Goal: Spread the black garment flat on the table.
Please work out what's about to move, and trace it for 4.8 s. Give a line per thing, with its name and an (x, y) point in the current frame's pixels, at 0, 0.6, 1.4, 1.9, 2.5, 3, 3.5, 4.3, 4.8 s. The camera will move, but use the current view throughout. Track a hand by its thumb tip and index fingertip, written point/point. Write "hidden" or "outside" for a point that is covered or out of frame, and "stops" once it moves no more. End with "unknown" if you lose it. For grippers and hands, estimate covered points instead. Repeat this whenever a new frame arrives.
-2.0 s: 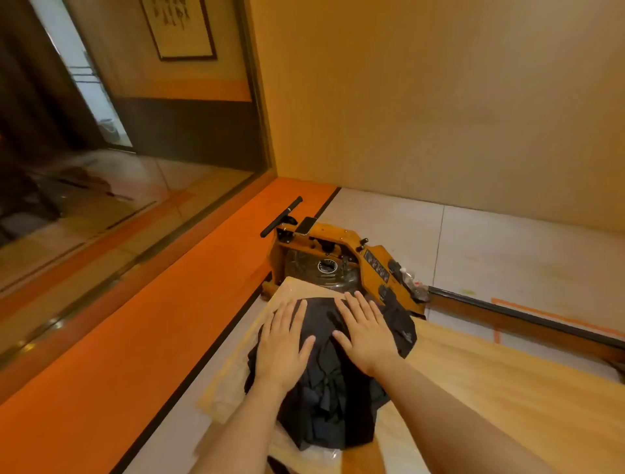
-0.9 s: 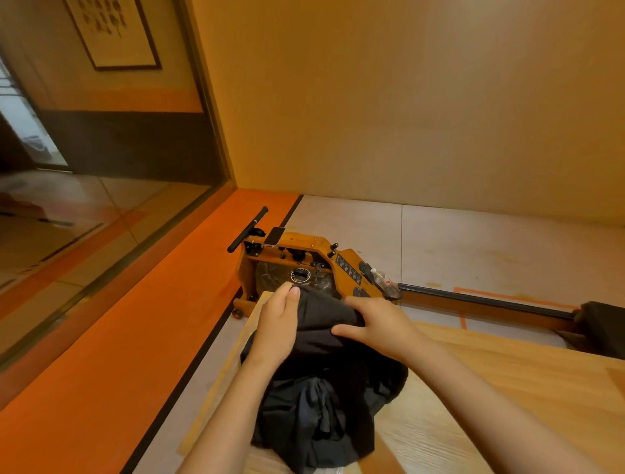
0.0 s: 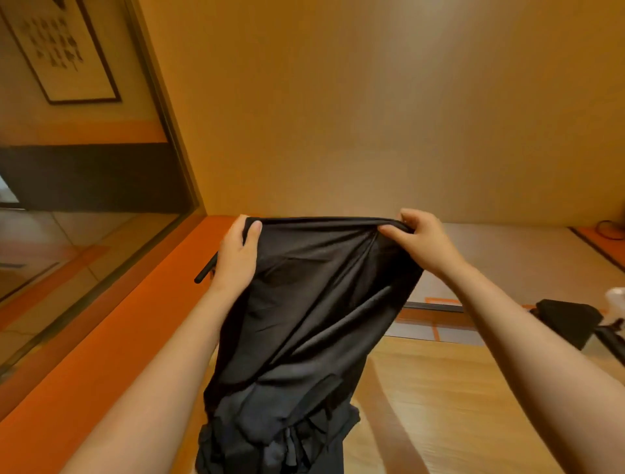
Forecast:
black sleeveless shirt: (308, 298) (473, 227) (483, 378) (460, 393) (469, 436) (482, 422) (504, 381) (510, 217) (515, 368)
left hand: (259, 220)/(263, 238) (407, 136)/(411, 154) (476, 452)/(463, 410) outside/(401, 413) (389, 422)/(378, 398) (378, 395)/(372, 398) (385, 316)/(379, 310) (405, 117)/(402, 113) (404, 355)/(387, 343)
right hand: (381, 227)/(406, 238) (550, 149)/(571, 167) (470, 460)/(460, 394) outside outside outside (601, 346)/(596, 339) outside outside

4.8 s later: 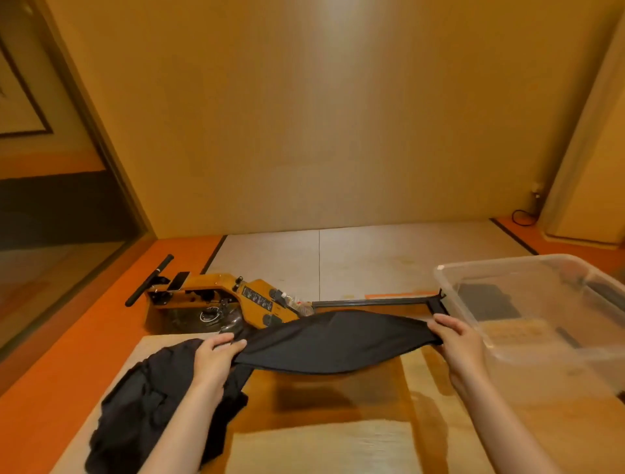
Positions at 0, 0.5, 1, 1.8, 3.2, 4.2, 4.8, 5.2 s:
black sleeveless shirt: (332, 340) (337, 420) (336, 420) (336, 226) outside outside outside outside
left hand: (246, 343)/(237, 336) outside (232, 470)/(238, 471) (239, 194)/(239, 189) outside outside outside outside
right hand: (431, 322)/(432, 314) outside (453, 461)/(443, 468) (436, 174)/(432, 172) outside outside outside outside

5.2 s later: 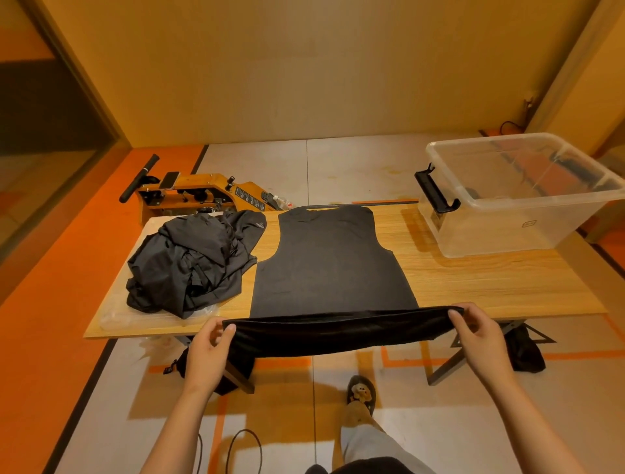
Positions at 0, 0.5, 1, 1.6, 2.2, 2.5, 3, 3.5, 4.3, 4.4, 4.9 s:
black sleeveless shirt: (332, 285) (336, 246) (316, 252) (316, 259) (324, 251) (329, 243) (334, 247) (335, 191) (339, 51) (337, 69) (335, 220)
left hand: (233, 325)/(236, 329) (300, 257)/(294, 261) (264, 288)/(269, 285) (259, 267)/(258, 261) (246, 243)/(247, 247) (237, 240)/(240, 239) (251, 254)/(255, 241) (257, 145)/(259, 143) outside (223, 14)/(226, 9) (249, 250)/(253, 247)
right hand: (451, 312)/(444, 314) (375, 186)/(367, 181) (317, 270)/(313, 263) (342, 296)/(346, 288) (374, 274)/(374, 271) (405, 253)/(402, 250) (424, 249)/(418, 245) (421, 129)/(416, 130) outside outside (446, 237)/(440, 232)

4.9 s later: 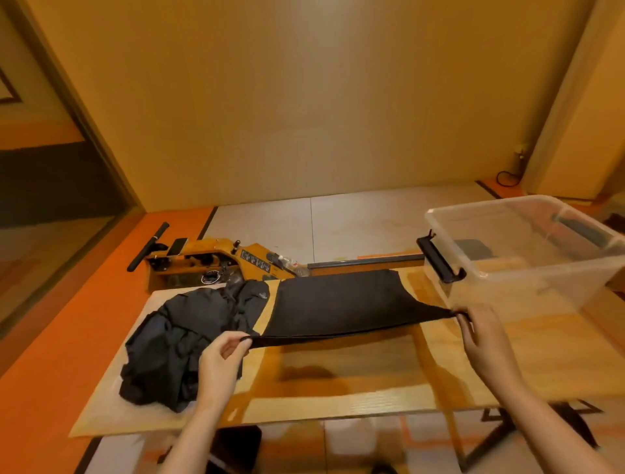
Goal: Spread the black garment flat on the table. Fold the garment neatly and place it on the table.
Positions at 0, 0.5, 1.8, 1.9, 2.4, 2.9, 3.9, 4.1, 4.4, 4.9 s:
black sleeveless shirt: (337, 305) (350, 361) (343, 363) (343, 355) (345, 316) (342, 316) (348, 346) (346, 357) (344, 360) (312, 330)
left hand: (247, 342)/(251, 339) (242, 431)/(246, 426) (237, 381)/(240, 381) (241, 363)/(245, 363) (272, 267)/(272, 267) (301, 306)/(289, 287) (285, 447)/(287, 396) (252, 455)/(282, 411) (258, 454)/(275, 420) (199, 278)/(208, 273)
right hand: (457, 320)/(450, 314) (484, 413)/(475, 401) (468, 371)/(459, 364) (460, 356)/(452, 351) (399, 252)/(401, 250) (375, 290)/(381, 277) (405, 415)/(419, 387) (456, 455)/(425, 402) (444, 422)/(430, 393) (391, 300)/(384, 298)

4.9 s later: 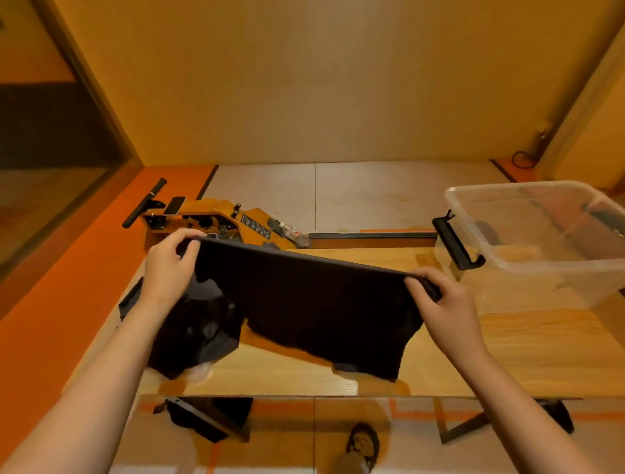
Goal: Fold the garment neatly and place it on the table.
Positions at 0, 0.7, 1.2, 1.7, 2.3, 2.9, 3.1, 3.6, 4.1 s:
black sleeveless shirt: (317, 305) (357, 314) (348, 321) (352, 303) (348, 308) (337, 325) (339, 324) (337, 296) (337, 296)
left hand: (196, 239)/(206, 234) (359, 253)/(362, 235) (319, 330)/(302, 322) (327, 287)/(317, 272) (323, 401)/(310, 356) (266, 425)/(294, 389) (283, 399)/(295, 383) (290, 266)/(296, 273) (283, 271)/(284, 273)
right hand: (407, 280)/(401, 278) (433, 337)/(442, 321) (380, 342)/(382, 338) (372, 313)/(379, 307) (371, 382)/(385, 347) (417, 426)/(389, 382) (406, 401)/(395, 384) (385, 268)/(382, 269) (389, 269)/(390, 273)

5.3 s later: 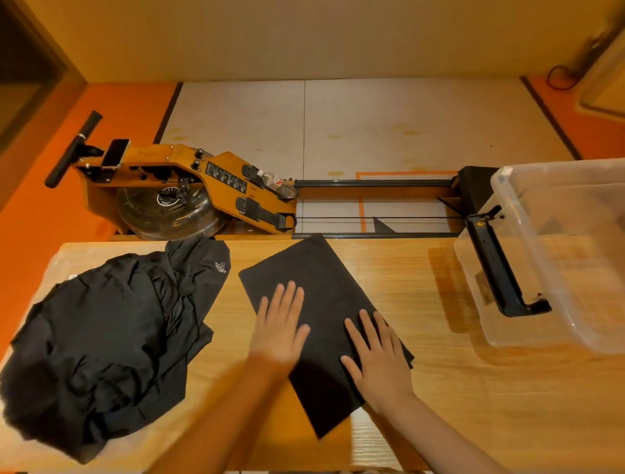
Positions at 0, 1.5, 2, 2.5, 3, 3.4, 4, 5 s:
black sleeveless shirt: (323, 327) (317, 349) (309, 373) (304, 373) (316, 334) (313, 329) (312, 324) (308, 317)
left hand: (304, 322)/(296, 288) (292, 470)/(295, 412) (256, 470)/(282, 446) (256, 389)/(261, 397) (271, 294)/(270, 299) (269, 284)/(266, 292) (265, 276)/(258, 275) (279, 310)/(260, 280)
right hand: (345, 348)/(353, 327) (330, 472)/(334, 413) outside/(338, 446) (353, 398)/(355, 400) (346, 305)/(356, 297) (349, 287)/(354, 290) (351, 277)/(361, 271) (344, 321)/(357, 309)

